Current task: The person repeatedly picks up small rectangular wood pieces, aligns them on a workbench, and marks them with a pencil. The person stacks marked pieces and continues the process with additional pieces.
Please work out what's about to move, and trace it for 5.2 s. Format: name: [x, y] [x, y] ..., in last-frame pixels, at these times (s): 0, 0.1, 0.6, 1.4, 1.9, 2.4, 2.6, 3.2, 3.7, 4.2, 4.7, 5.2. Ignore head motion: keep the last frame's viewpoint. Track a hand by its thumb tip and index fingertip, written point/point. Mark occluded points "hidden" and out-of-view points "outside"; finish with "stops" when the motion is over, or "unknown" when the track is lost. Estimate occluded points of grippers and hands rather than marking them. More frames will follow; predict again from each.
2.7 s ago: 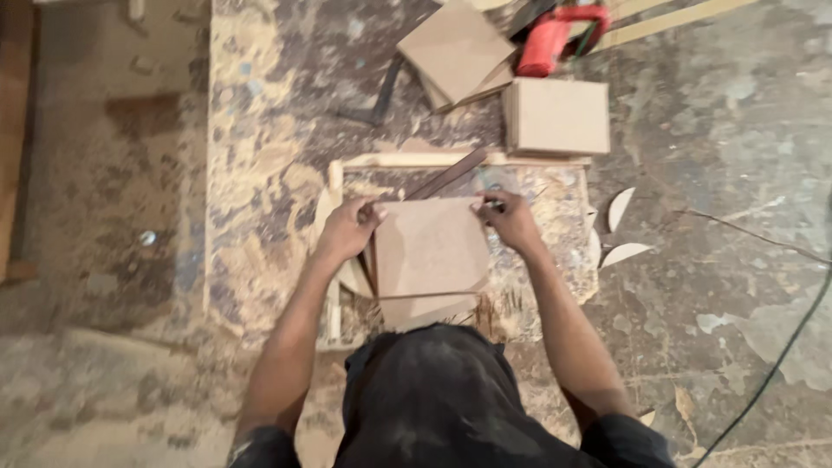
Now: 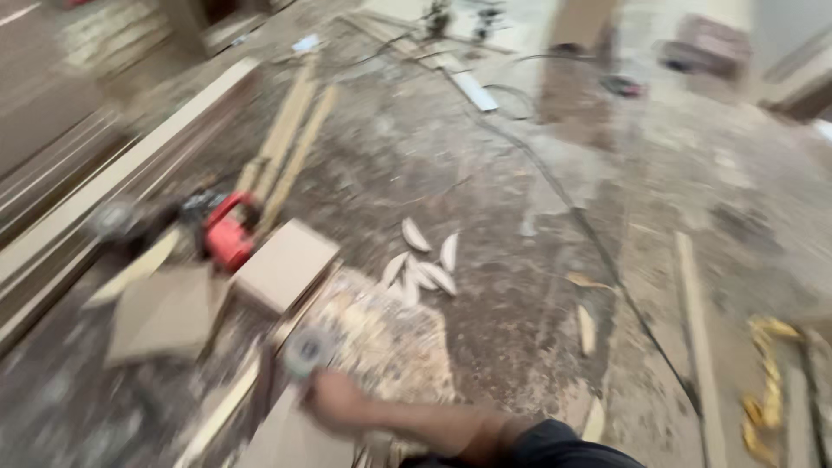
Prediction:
MDF board with rounded corner: [296, 439] [292, 466] outside outside outside outside [293, 467] [293, 467] [297, 457] [295, 467] outside outside
teal pencil: hidden hidden [300, 381] [302, 378] [302, 373] [274, 375] [274, 375] [280, 373] [277, 374] stops
left hand: [265, 448]/[255, 455] outside outside outside outside outside outside outside outside outside outside outside
right hand: [304, 405]/[309, 397] [310, 398]/[316, 391] [296, 402]/[302, 390] [297, 399]/[307, 388] [298, 401]/[299, 382] [296, 403]/[288, 385] [296, 403]/[288, 386] [300, 399]/[291, 383] [296, 400]/[288, 385] [290, 409]/[283, 390] stops

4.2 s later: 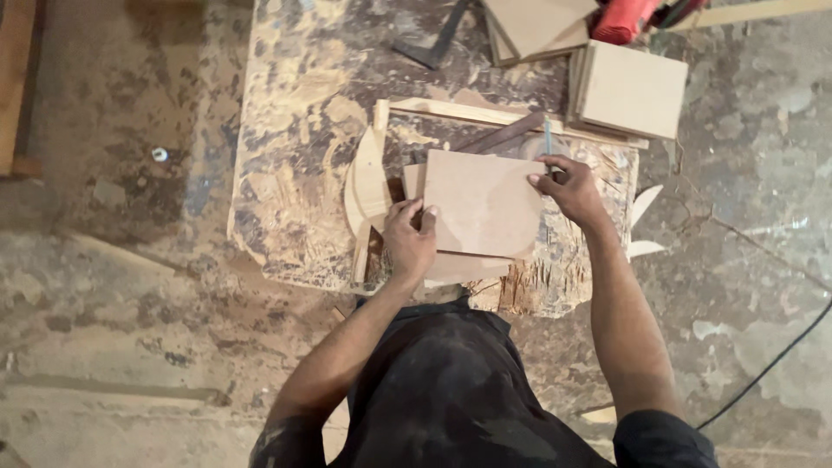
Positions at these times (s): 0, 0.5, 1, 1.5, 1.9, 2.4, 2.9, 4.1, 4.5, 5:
left hand: [432, 210]/[422, 202] [437, 215]/[419, 197] [483, 223]/[461, 167] [444, 256]/[430, 204] [432, 254]/[427, 213] [433, 252]/[428, 214] [432, 253]/[428, 214] [420, 245]/[427, 212] [429, 243]/[420, 205] [438, 169]/[434, 149]

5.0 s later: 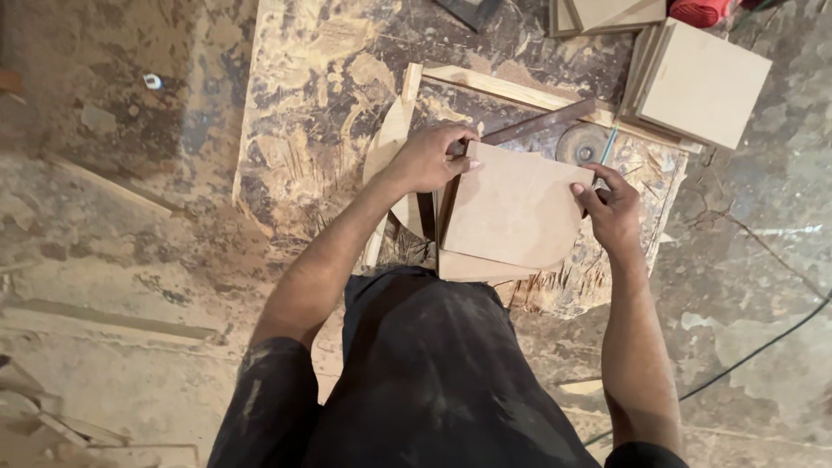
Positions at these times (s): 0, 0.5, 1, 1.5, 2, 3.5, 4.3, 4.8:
teal pencil: [606, 152] [607, 151] [609, 154] [604, 151] [603, 148] [603, 149] [648, 212] [572, 293]
left hand: [477, 166]/[473, 141] [477, 165]/[474, 142] [474, 168]/[459, 135] [462, 208]/[455, 184] [464, 208]/[455, 186] [461, 208]/[454, 181] [518, 270]/[556, 220] [519, 270]/[555, 221]
right hand: [576, 186]/[583, 168] [577, 185]/[583, 168] [576, 184]/[584, 168] [579, 183]/[583, 169] [580, 182]/[583, 169] [578, 183]/[583, 170] [609, 222]/[650, 191] [578, 294]/[567, 285]

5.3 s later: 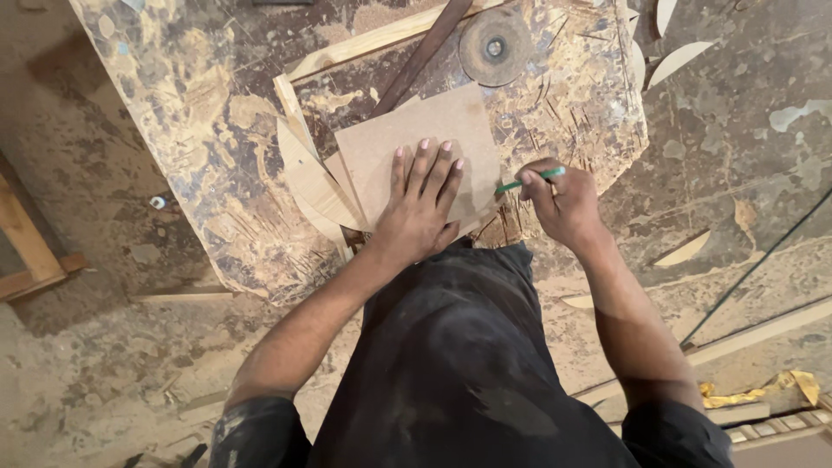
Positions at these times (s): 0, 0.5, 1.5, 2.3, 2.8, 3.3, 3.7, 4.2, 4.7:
MDF board with rounded corner: [420, 157] [420, 162] [422, 156] [419, 159] [408, 180] [361, 209] [380, 217] [406, 170] [406, 177]
rectangular MDF board: hidden hidden hidden hidden [431, 165] outside outside stops
teal pencil: [529, 181] [542, 172] [496, 237] [552, 151] [512, 185] [597, 61] outside [499, 192] [508, 135]
left hand: [457, 227]/[456, 163] [459, 225]/[457, 162] [459, 227]/[459, 161] [454, 225]/[456, 163] [396, 209]/[329, 174] [319, 239]/[314, 224] [338, 254]/[329, 235] [365, 180]/[322, 135] [397, 255]/[351, 223]
right hand: [527, 174]/[525, 180] [540, 158]/[532, 170] [491, 236]/[491, 232] [556, 148]/[542, 150] [493, 189]/[489, 174] outside outside [457, 225]/[491, 179] [490, 155]/[496, 131]

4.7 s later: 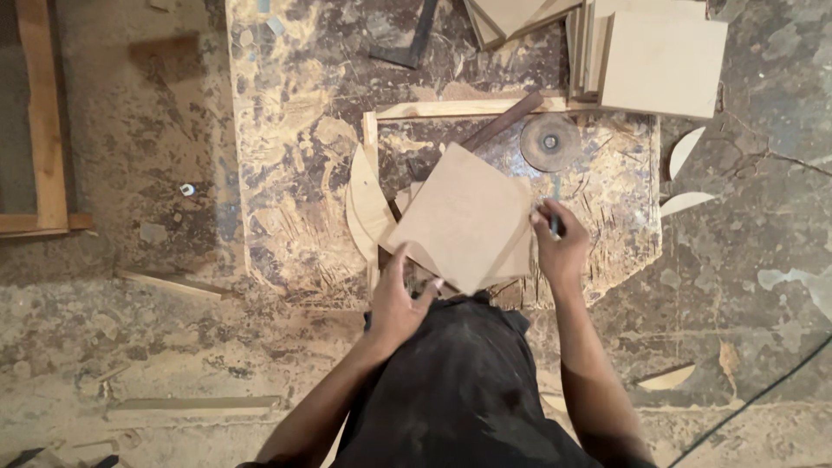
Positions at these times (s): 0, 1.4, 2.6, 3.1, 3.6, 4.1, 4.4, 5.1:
MDF board with rounded corner: [462, 217] [472, 219] [467, 204] [462, 201] stops
teal pencil: [555, 208] [547, 212] [537, 210] [532, 210] [529, 214] stops
left hand: [438, 280]/[404, 241] [441, 284]/[422, 225] [416, 264]/[412, 241] stops
right hand: [536, 220]/[545, 202] [513, 269]/[532, 214] [498, 258]/[528, 209] [493, 256]/[523, 209] [494, 259]/[522, 213] stops

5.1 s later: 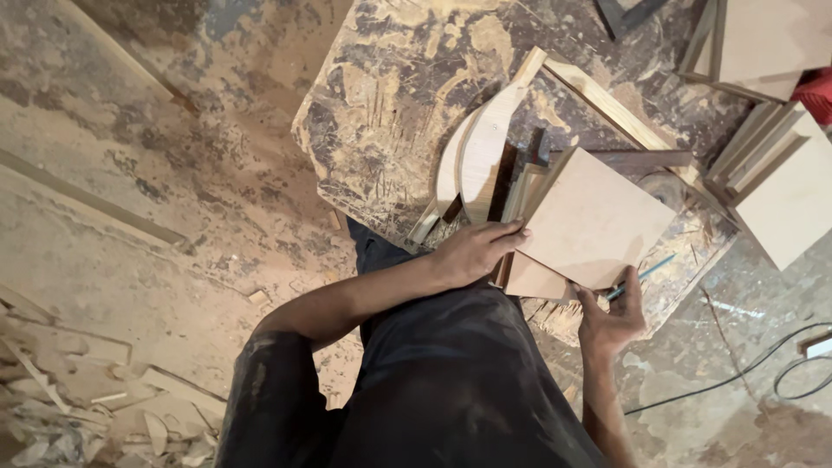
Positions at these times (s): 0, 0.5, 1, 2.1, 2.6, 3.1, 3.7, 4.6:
MDF board with rounded corner: [594, 218] [597, 223] [601, 229] [611, 235] [599, 222] stops
teal pencil: [641, 276] [641, 277] [647, 276] [664, 291] [654, 266] stops
left hand: [500, 246]/[526, 232] [511, 251]/[528, 234] [561, 289]/[587, 264] [581, 284]/[605, 250] [550, 215]/[539, 187] stops
right hand: [578, 286]/[630, 269] [580, 286]/[632, 268] [585, 291]/[639, 272] [597, 298]/[663, 281] [622, 253]/[666, 247] [623, 253]/[662, 246] stops

